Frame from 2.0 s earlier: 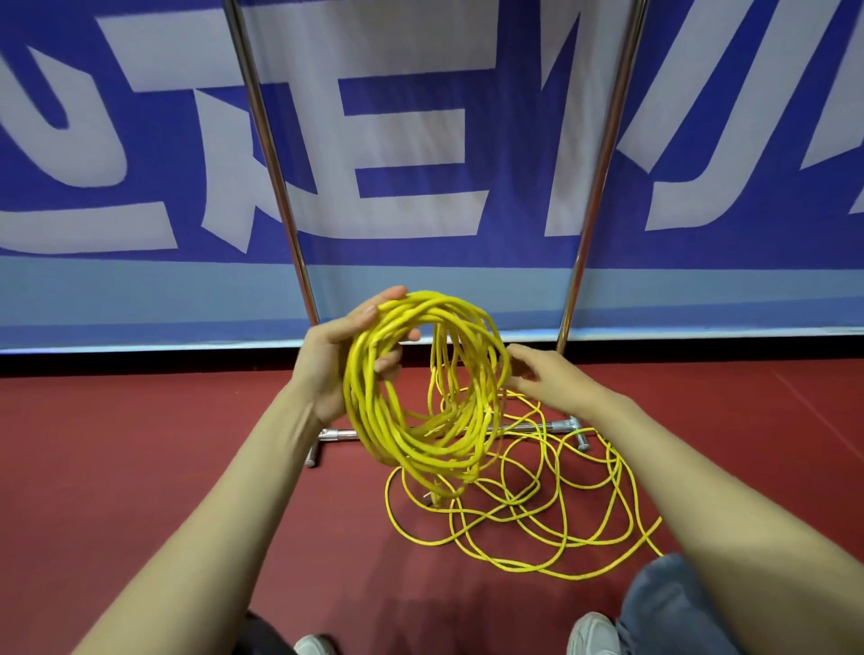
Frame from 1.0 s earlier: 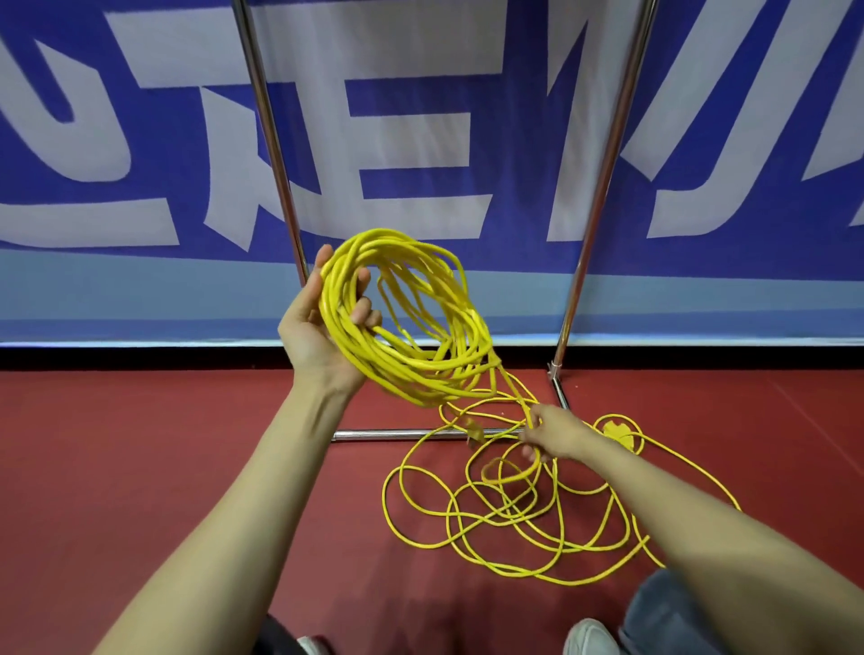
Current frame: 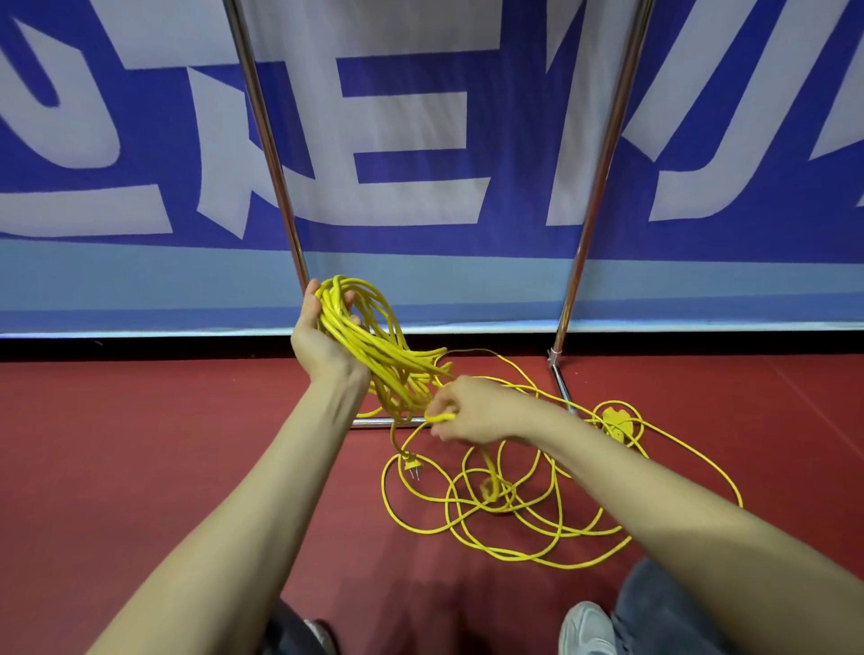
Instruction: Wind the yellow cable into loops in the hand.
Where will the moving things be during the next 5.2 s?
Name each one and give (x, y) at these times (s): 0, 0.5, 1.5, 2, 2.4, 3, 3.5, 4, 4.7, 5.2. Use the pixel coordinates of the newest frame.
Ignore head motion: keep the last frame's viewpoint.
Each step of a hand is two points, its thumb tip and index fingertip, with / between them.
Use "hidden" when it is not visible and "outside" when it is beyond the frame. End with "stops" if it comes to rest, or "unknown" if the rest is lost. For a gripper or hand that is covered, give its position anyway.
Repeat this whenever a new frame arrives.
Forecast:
yellow extension cable: (391, 362) (401, 377) (436, 411) (435, 429) (431, 434) (421, 433) (424, 416) (430, 413) (389, 337) (376, 344)
left hand: (321, 296)/(323, 280) (353, 300)/(356, 286) (404, 318)/(414, 306) (439, 327)/(461, 328) (438, 343)/(450, 326) (395, 328)/(426, 307) (342, 289)/(370, 260) (341, 274)/(366, 243) (300, 269)/(301, 244) (283, 291)/(281, 270)
right hand: (440, 427)/(430, 420) (424, 385)/(412, 358) (433, 389)/(469, 374) (443, 338)/(473, 325) (459, 367)/(473, 358) (484, 349)/(492, 357) (483, 372)/(491, 385) (484, 399)/(481, 400) (464, 410)/(448, 385) (437, 387)/(439, 369)

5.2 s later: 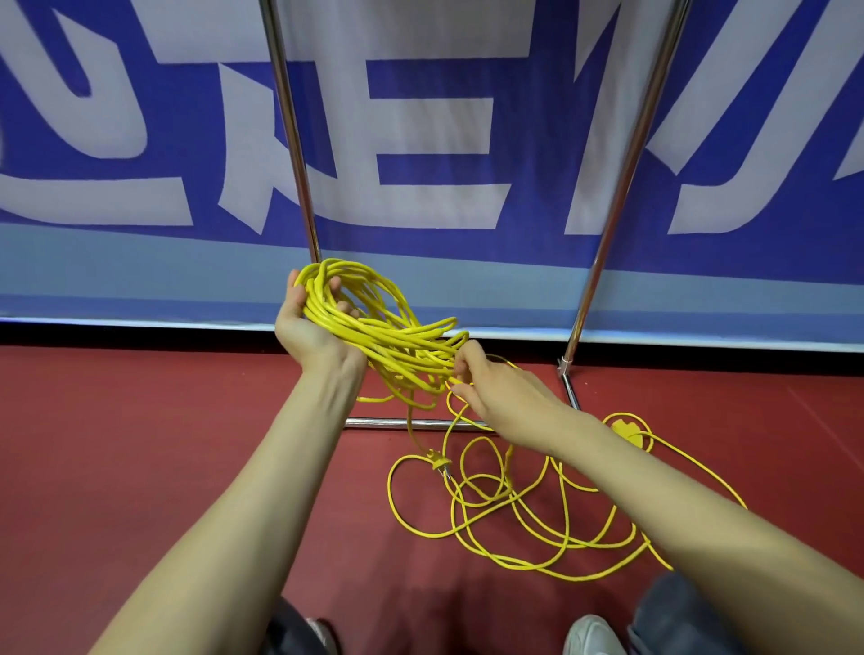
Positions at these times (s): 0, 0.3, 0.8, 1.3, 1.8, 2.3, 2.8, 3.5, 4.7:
yellow extension cable: (398, 344) (397, 360) (405, 369) (442, 404) (441, 419) (442, 434) (426, 428) (442, 410) (413, 351)
left hand: (309, 288)/(307, 266) (326, 295)/(324, 276) (353, 299)/(347, 282) (408, 308)/(415, 294) (438, 311)/(460, 311) (469, 369)/(485, 332) (409, 324)/(423, 290) (353, 282)/(372, 241) (366, 273)/(352, 249)
right hand: (457, 391)/(460, 372) (488, 414)/(438, 405) (453, 381)/(475, 366) (448, 370)/(488, 366) (457, 327)/(484, 310) (503, 313)/(513, 299) (523, 349)/(523, 348) (506, 380)/(502, 376) (472, 388)/(448, 371)

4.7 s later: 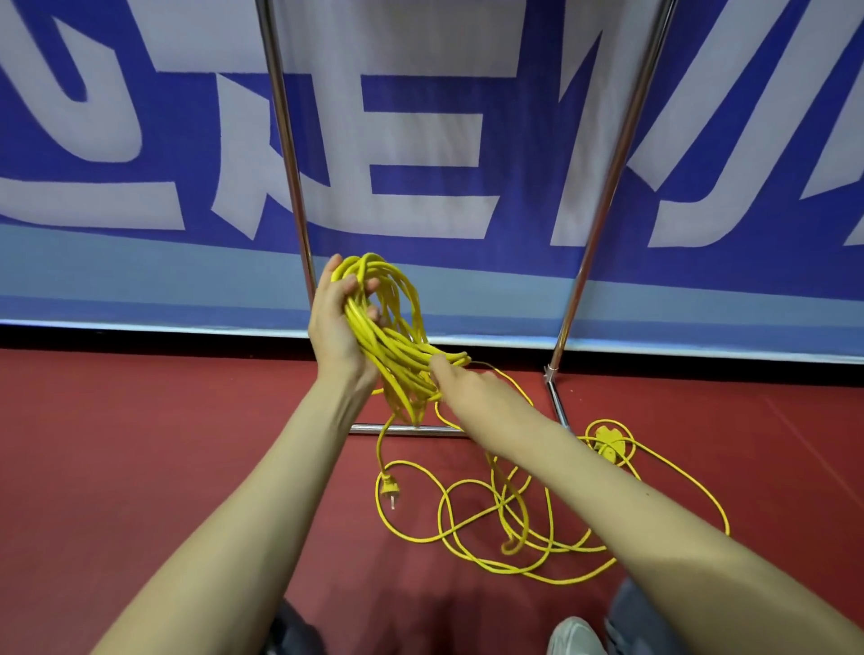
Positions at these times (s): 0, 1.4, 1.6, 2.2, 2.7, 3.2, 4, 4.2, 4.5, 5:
yellow extension cable: (402, 354) (416, 403) (437, 416) (428, 433) (416, 443) (396, 425) (405, 404) (404, 387) (393, 346) (383, 363)
left hand: (358, 278)/(345, 256) (397, 311)/(389, 294) (426, 322)/(425, 303) (423, 327)/(443, 325) (443, 379)/(460, 347) (390, 349)/(406, 311) (313, 298)/(328, 252) (305, 288)/(314, 243) (301, 279)/(288, 239) (338, 305)/(323, 277)
right hand: (459, 391)/(436, 374) (435, 365)/(423, 351) (428, 358)/(451, 339) (454, 326)/(463, 311) (439, 335)/(467, 333) (467, 388)/(477, 398) (506, 408)/(506, 404) (492, 406)/(508, 416) (507, 405)/(509, 381) (424, 416)/(412, 395)

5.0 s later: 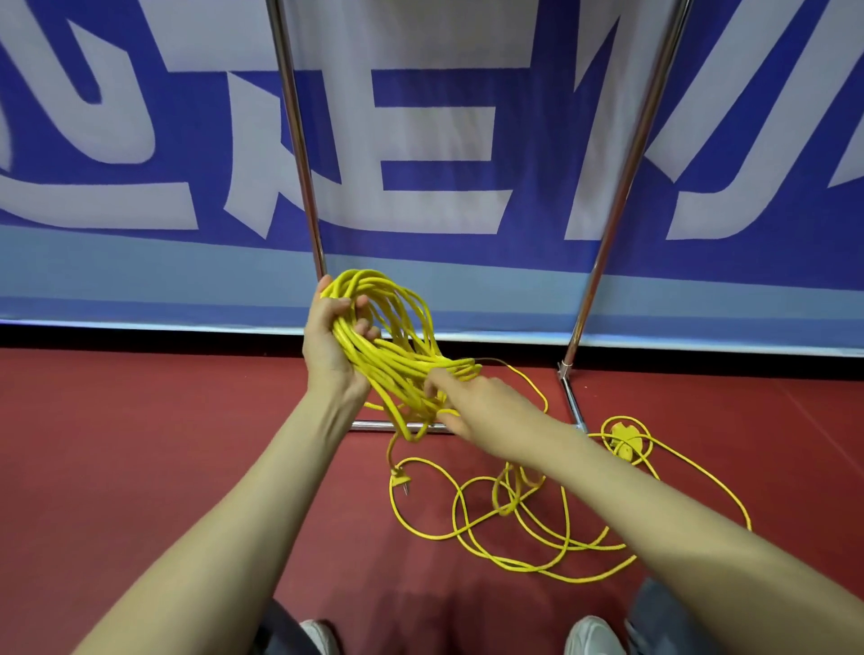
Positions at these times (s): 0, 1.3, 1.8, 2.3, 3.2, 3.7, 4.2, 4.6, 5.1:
yellow extension cable: (398, 362) (446, 416) (447, 425) (452, 440) (434, 431) (427, 428) (419, 336) (392, 352) (426, 392)
left hand: (353, 303)/(338, 276) (432, 334)/(429, 303) (444, 337)/(457, 320) (467, 363)/(475, 328) unknown
right hand: (440, 416)/(428, 394) (438, 366)/(480, 353) (472, 322)/(485, 309) (496, 352)/(510, 345) unknown

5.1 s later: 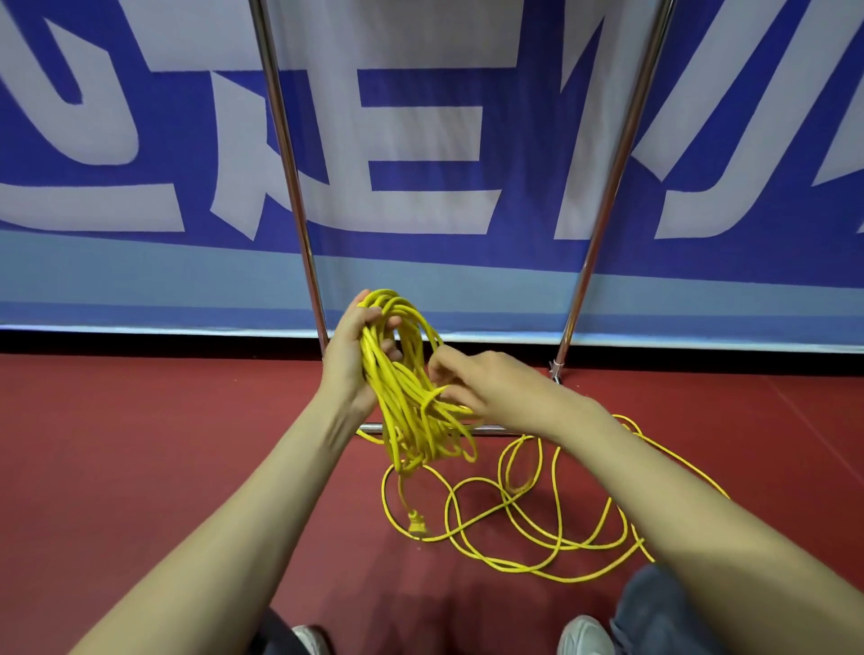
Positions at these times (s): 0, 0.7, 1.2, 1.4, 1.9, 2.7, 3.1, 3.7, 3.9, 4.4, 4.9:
yellow extension cable: (412, 394) (422, 428) (431, 456) (429, 432) (414, 438) (419, 422) (402, 366) (381, 363) (378, 378) (402, 405) (440, 428)
left hand: (383, 312)/(377, 294) (427, 336)/(436, 315) (454, 407)/(472, 349) (423, 378)/(439, 318) (425, 374)/(445, 337) (319, 292)/(364, 276) (302, 293)/(324, 280) (314, 299)/(304, 283) (331, 304)/(313, 291) (383, 318)/(378, 309) (423, 336)/(432, 315)
right hand: (436, 393)/(433, 374) (435, 349)/(445, 332) (443, 366)/(467, 341) (478, 386)/(490, 381) (512, 298)/(510, 307) (527, 392)/(540, 405) (487, 428)/(483, 417) (453, 432)/(448, 419) (448, 422)/(435, 412) (427, 422)/(450, 393) (431, 401)/(477, 370)

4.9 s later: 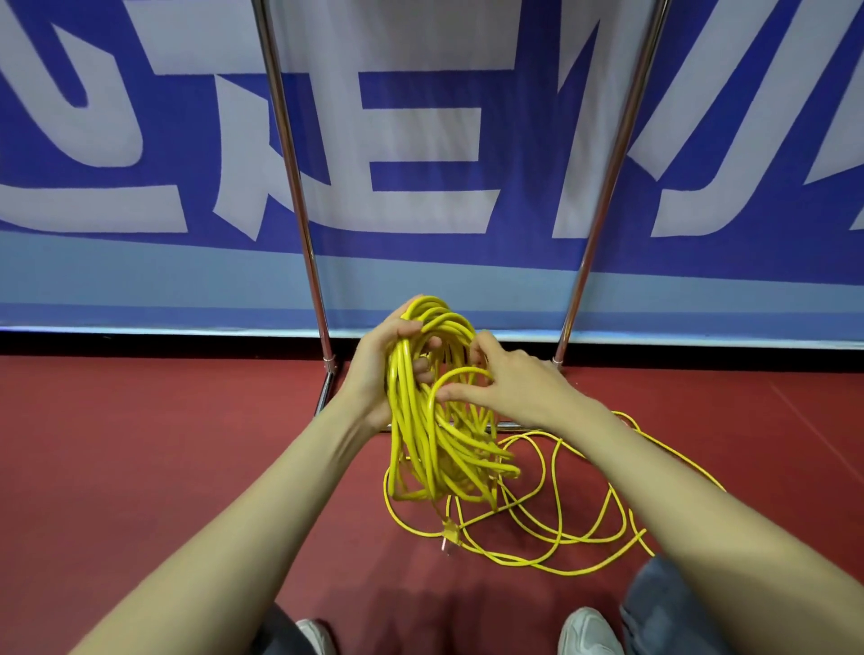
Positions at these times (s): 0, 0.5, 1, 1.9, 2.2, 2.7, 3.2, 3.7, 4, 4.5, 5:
yellow extension cable: (443, 419) (443, 432) (445, 444) (435, 449) (418, 414) (399, 348) (389, 368) (397, 375) (407, 393) (411, 395) (442, 417)
left hand: (426, 330)/(434, 309) (446, 323)/(472, 331) (469, 390)/(484, 332) (377, 317)/(416, 273) unknown
right hand: (434, 392)/(478, 363) (460, 345)/(472, 329) (484, 364)/(503, 349) (517, 363)/(525, 370) (523, 402)/(537, 412) (502, 410)/(497, 393) (471, 426)/(430, 420) (465, 380)/(466, 357) (455, 404)/(440, 392) (433, 393)/(453, 366) (436, 384)/(475, 357)

